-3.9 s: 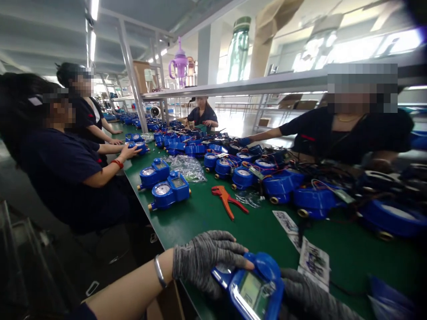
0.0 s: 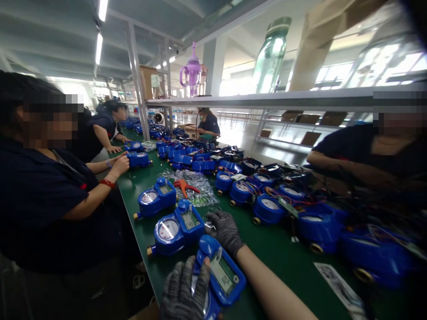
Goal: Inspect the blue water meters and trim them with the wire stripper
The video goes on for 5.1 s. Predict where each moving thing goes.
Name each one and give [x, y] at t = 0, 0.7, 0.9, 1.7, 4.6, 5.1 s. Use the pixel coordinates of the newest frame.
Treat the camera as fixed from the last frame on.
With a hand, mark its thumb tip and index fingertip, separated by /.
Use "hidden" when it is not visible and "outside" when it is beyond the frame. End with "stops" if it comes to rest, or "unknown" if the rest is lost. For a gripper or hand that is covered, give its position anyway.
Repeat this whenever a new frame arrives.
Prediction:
thin silver seal wire: [210, 227] [216, 219] [219, 228] [218, 228] [191, 161] [204, 165]
left hand: [205, 294]/[205, 263] [206, 304]/[205, 262] [206, 303]/[205, 261] [205, 300]/[205, 260] [191, 167]/[188, 165] unknown
right hand: [207, 228]/[209, 217] [213, 224]/[215, 212] [223, 235]/[224, 219] [218, 236]/[217, 215] [261, 278]/[253, 262] unknown

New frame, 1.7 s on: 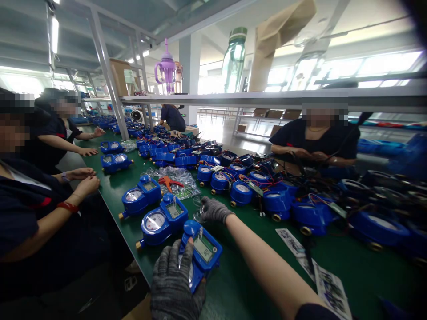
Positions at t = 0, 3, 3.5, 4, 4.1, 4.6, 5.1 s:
thin silver seal wire: [199, 213] [171, 156] [183, 159] [195, 162] [207, 194] [183, 246] [192, 282]
left hand: [190, 272]/[188, 240] [171, 161]/[168, 161] unknown
right hand: [200, 220]/[199, 203] [232, 243]/[227, 233] unknown

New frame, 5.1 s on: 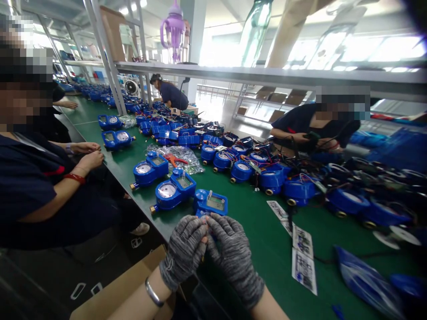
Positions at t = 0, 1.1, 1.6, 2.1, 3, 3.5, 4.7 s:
orange wire stripper: [175, 160] hidden [246, 194] [241, 181] [235, 163] [194, 174] [194, 174]
left hand: [201, 238]/[208, 229] [211, 226]/[214, 213] [213, 243]/[215, 234] [213, 242]/[214, 233] [217, 235]/[207, 215] [216, 236]/[205, 212] unknown

